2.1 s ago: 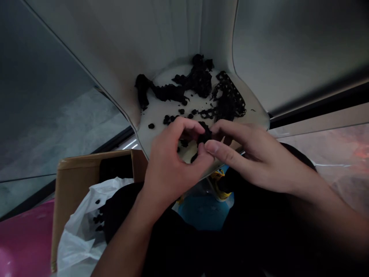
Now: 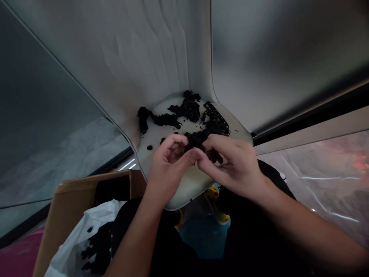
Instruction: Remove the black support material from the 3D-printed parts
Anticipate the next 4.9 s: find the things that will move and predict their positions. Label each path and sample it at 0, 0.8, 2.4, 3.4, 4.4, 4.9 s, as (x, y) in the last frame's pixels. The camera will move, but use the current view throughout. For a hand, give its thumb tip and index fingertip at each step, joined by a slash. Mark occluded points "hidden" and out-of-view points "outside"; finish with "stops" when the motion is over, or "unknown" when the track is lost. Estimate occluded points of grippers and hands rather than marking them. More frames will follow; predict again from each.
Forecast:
black perforated rubbery sheet: (199, 142) (200, 144) (228, 168) (221, 162) (202, 163) (204, 155)
small black round piece: hidden hidden (158, 148) (167, 150) hidden hidden
left hand: (202, 148)/(190, 146) (205, 153)/(196, 148) (154, 145)/(155, 138) (168, 156)/(169, 144) (178, 138)/(174, 133) (186, 145)/(185, 140)
right hand: (197, 151)/(214, 163) (198, 139)/(216, 145) (224, 145)/(233, 165) (212, 153)/(213, 144) (168, 136)/(183, 144) (186, 143)/(188, 148)

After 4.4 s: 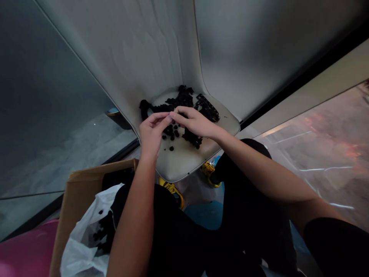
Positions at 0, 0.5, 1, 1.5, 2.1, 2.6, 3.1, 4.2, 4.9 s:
black perforated rubbery sheet: (192, 134) (194, 131) (196, 130) (187, 128) (189, 132) (190, 137) (191, 132) (195, 128) (179, 142)
left hand: (173, 116)/(170, 115) (180, 122)/(179, 120) (186, 125)/(185, 126) (180, 129)/(178, 127) (171, 119)/(174, 123) (181, 128)/(179, 131) (181, 120)/(178, 130) (166, 140)/(171, 138) (161, 128)/(166, 128)
right hand: (165, 111)/(177, 122) (179, 121)/(182, 127) (184, 128)/(189, 131) (179, 130)/(184, 134) (180, 125)/(182, 131) (179, 134)/(182, 135) (176, 124)/(186, 135) (179, 125)/(177, 124) (175, 146)/(174, 141)

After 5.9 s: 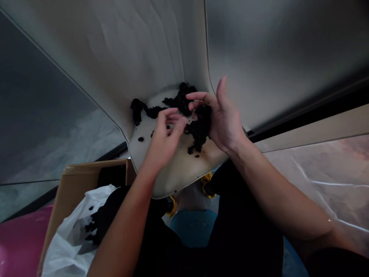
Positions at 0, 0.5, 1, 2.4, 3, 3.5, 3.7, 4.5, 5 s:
black perforated rubbery sheet: (200, 127) (171, 113) (142, 117) (151, 113) (148, 114) (147, 117) (140, 109) (140, 116) (147, 108)
left hand: (183, 119)/(177, 111) (172, 116)/(170, 114) (136, 98)/(135, 114) (165, 121)/(156, 112) (167, 117)/(165, 119) (169, 112)/(155, 118) (158, 98)/(155, 105) (179, 118)/(164, 117) (167, 102)/(165, 107)
right hand: (218, 73)/(187, 100) (176, 100)/(176, 99) (153, 120)/(165, 133) (151, 126)/(166, 119) (159, 122)/(171, 130) (159, 126)/(164, 137) (157, 125)/(162, 134) (163, 122)/(167, 120) (164, 133)/(159, 133)

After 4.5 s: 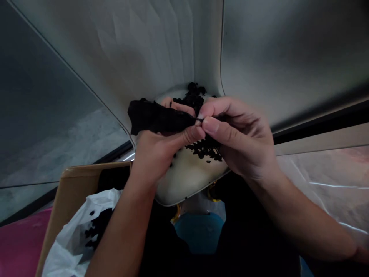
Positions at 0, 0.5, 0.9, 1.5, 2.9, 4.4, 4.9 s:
black perforated rubbery sheet: (167, 120) (172, 110) (166, 115) (165, 119) (178, 126) (178, 146) (178, 154)
left hand: (214, 123)/(188, 121) (197, 104)/(190, 109) (194, 112)/(185, 109) (198, 133)/(183, 127) (204, 135)/(184, 138) (189, 146)/(177, 149) (186, 151)/(187, 154)
right hand: (200, 128)/(200, 125) (191, 139)/(187, 140) (194, 128)/(195, 122) (185, 138)/(190, 136) (195, 147)/(201, 143) (191, 156)/(198, 156) (193, 153)/(200, 160)

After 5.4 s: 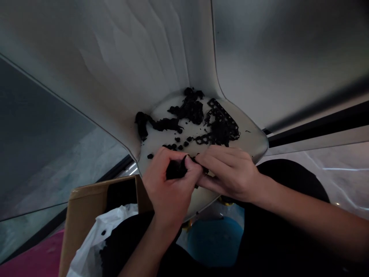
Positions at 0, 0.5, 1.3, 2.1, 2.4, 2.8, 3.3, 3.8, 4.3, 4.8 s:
black perforated rubbery sheet: (179, 168) (189, 157) (190, 161) (193, 172) (222, 192) (205, 188) (175, 180) (177, 174) (181, 170) (178, 170)
small black round piece: hidden hidden hidden (208, 157) (211, 123) (180, 150) (181, 151) (192, 157) (198, 155) hidden
left hand: (186, 160)/(190, 165) (177, 143)/(180, 146) (201, 152)/(201, 152) (210, 171)/(214, 183) (226, 191)/(236, 205) (221, 199)/(213, 184) (169, 176)/(171, 169) (192, 164)/(188, 159) (193, 159)/(193, 159) (181, 158)/(184, 159)
right hand: (193, 169)/(198, 172) (195, 157)/(192, 148) (203, 159)/(212, 152) (205, 155)/(213, 151) (208, 122)/(220, 123) (183, 149)/(184, 148) (177, 151)/(177, 149) (194, 159)/(192, 151) (196, 173)/(200, 150) (188, 165)/(188, 159)

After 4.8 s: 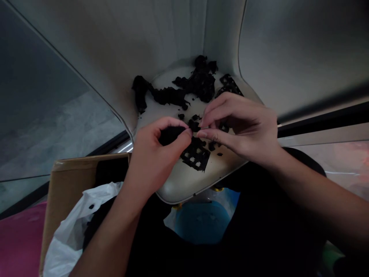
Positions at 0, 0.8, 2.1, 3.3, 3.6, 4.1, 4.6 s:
black perforated rubbery sheet: (183, 144) (189, 144) (197, 140) (197, 143) (195, 143) (193, 141) (191, 139)
left hand: (189, 131)/(192, 132) (196, 131)/(191, 132) (217, 134)/(215, 119) (213, 137)/(211, 137) (210, 134)/(205, 138) (201, 131)/(205, 132) (201, 120)/(197, 119)
right hand: (199, 137)/(200, 129) (198, 136)/(203, 129) (215, 127)/(203, 124) (210, 148)/(219, 150) (205, 141)/(217, 139) (235, 89)/(240, 97) (218, 105)/(231, 107)

